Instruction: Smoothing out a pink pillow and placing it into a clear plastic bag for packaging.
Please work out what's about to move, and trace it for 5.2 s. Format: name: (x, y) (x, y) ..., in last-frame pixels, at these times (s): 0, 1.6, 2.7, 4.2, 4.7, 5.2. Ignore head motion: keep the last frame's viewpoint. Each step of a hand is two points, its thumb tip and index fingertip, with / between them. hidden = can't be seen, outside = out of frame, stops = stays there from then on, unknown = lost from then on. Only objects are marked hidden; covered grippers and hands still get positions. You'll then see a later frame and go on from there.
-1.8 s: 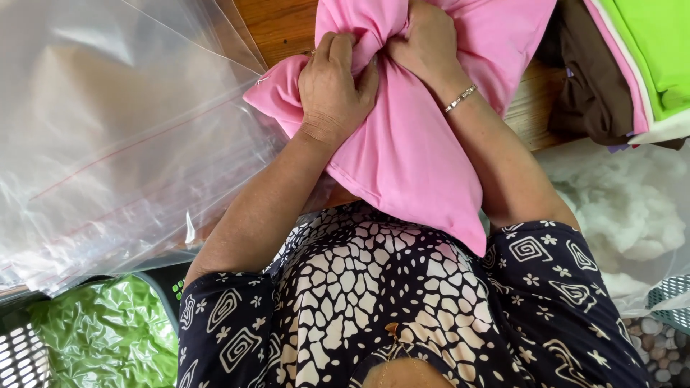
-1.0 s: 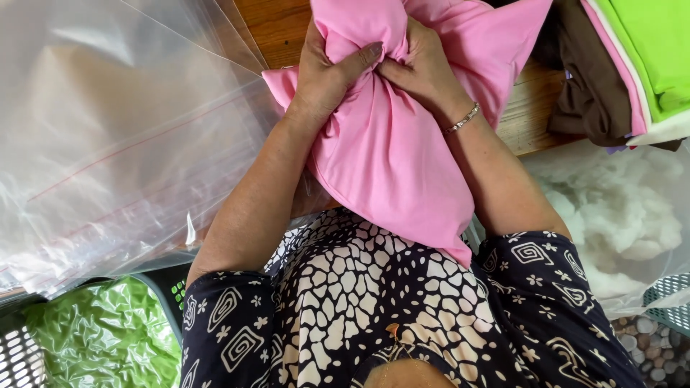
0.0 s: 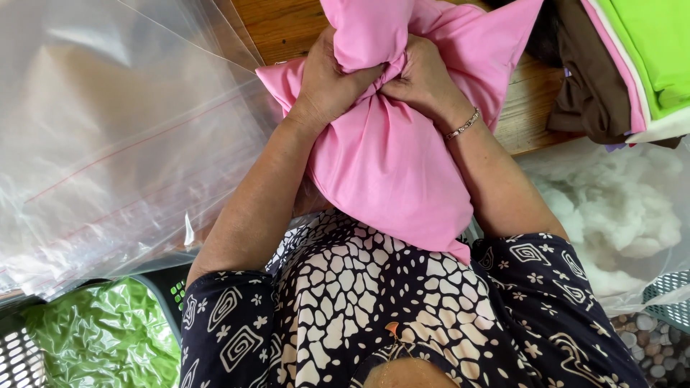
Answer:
pink pillow: (397, 108) (397, 109) (398, 105) (402, 85) (417, 98) (419, 100)
left hand: (385, 64)/(361, 29) (386, 74)/(363, 25) (327, 13)/outside (382, 43)/outside (413, 89)/(387, 22) (399, 89)/(382, 34)
right hand: (375, 79)/(392, 78) (382, 48)/(381, 24) (469, 39)/outside (422, 112)/(405, 64) (421, 27)/outside (469, 7)/(489, 10)

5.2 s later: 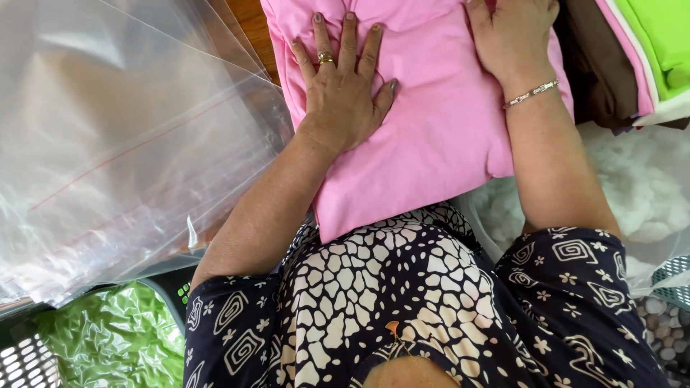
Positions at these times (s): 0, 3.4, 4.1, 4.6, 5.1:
pink pillow: (418, 92) (426, 64) (416, 91) (405, 91) (402, 89)
dark feather duster: hidden hidden hidden (541, 19) (655, 21)
left hand: (398, 81)/(378, 25) (378, 80)/(367, 58) (415, 60)/(392, 13) (424, 113)/(404, 33) (427, 105)/(404, 22)

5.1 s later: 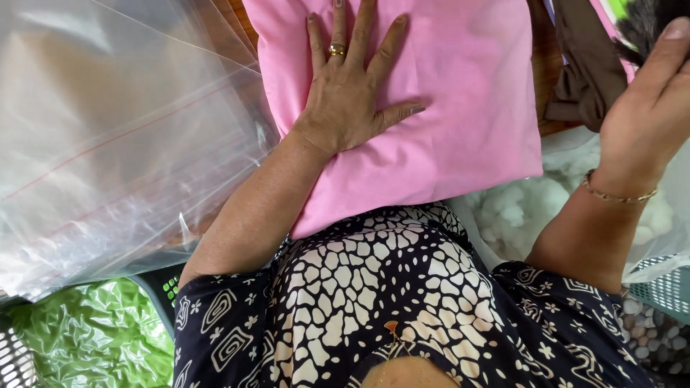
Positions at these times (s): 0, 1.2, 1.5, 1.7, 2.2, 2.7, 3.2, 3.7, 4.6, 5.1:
pink pillow: (399, 86) (408, 84) (406, 83) (410, 78) (403, 81) (416, 79) (416, 70) (413, 67) (419, 64) (420, 67)
dark feather duster: (649, 27) (482, 28) (451, 28) (513, 25) (537, 36) (386, 54) (389, 54) (495, 33) (380, 54) (355, 96)
left hand: (423, 103)/(403, 18) (410, 79)/outside (401, 77)/outside (407, 74)/outside (411, 75)/outside (392, 88)/outside (404, 81)/outside (414, 96)/(388, 16) (348, 68)/outside (343, 66)/outside
right hand: (669, 30)/(663, 37) (489, 94)/(501, 90) (488, 88)/(504, 68) (516, 79)/(530, 80) (535, 95)/(546, 102) (431, 135)/(448, 136) (428, 137)/(432, 122) (495, 98)/(505, 87) (428, 136)/(431, 116) (417, 171)/(415, 158)

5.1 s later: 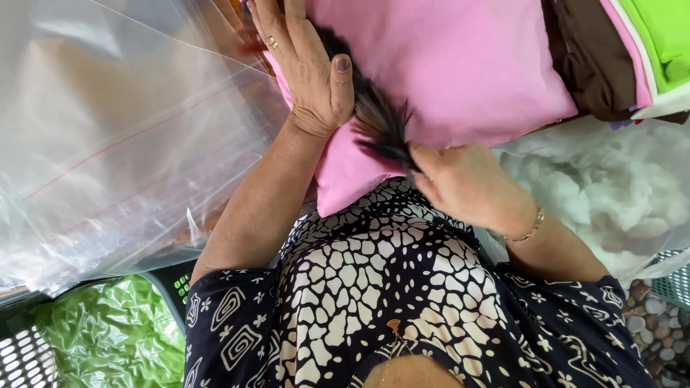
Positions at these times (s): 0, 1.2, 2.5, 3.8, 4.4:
pink pillow: (418, 59) (407, 64) (406, 63) (398, 56) (399, 74)
dark feather duster: (356, 92) (511, 35) (390, 26) (520, 21) (558, 32)
left hand: (342, 61)/outside (407, 95)/(368, 0) (399, 94)/(374, 16) (356, 55)/(360, 56) (395, 94)/(389, 25)
right hand: (420, 164)/(418, 152) (512, 75)/(525, 73) (443, 83)/(441, 72) (524, 32)/(535, 48) (564, 54)/(568, 57)

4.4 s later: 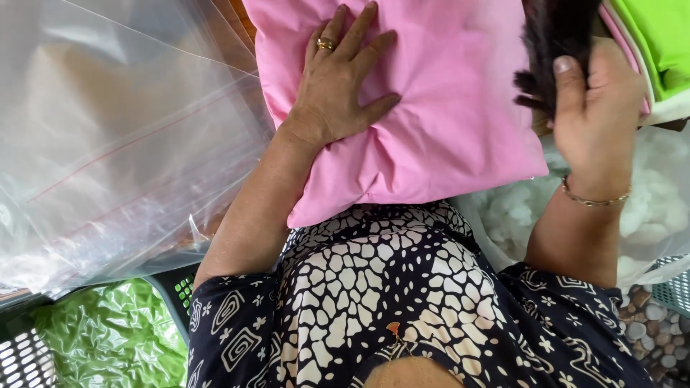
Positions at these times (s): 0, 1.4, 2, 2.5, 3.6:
dark feather duster: (558, 41) (480, 30) (359, 32) (501, 20) (533, 16)
left hand: (397, 101)/(392, 33) (392, 108)/(388, 47) (392, 108)/(379, 62) (395, 107)/(390, 44) (314, 30)/(325, 40)
right hand: (564, 63)/(568, 66) (523, 79)/(510, 37) (489, 75)/(459, 38) (541, 61)/outside (541, 40)/(543, 27)

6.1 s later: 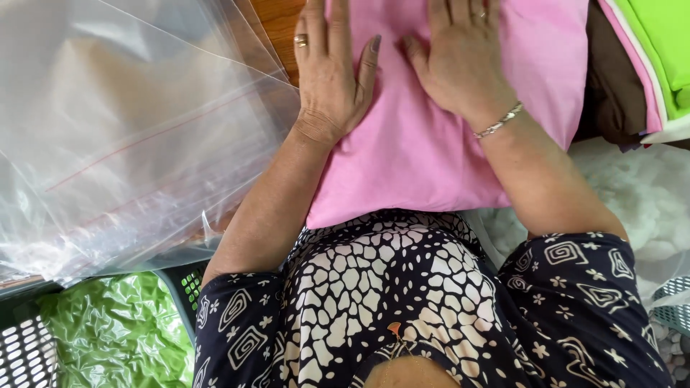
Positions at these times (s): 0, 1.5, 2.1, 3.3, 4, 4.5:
left hand: (376, 39)/outside (387, 83)/(387, 35) (376, 82)/(389, 35) (401, 54)/(389, 19) (397, 85)/(389, 36) (390, 60)/(358, 10)

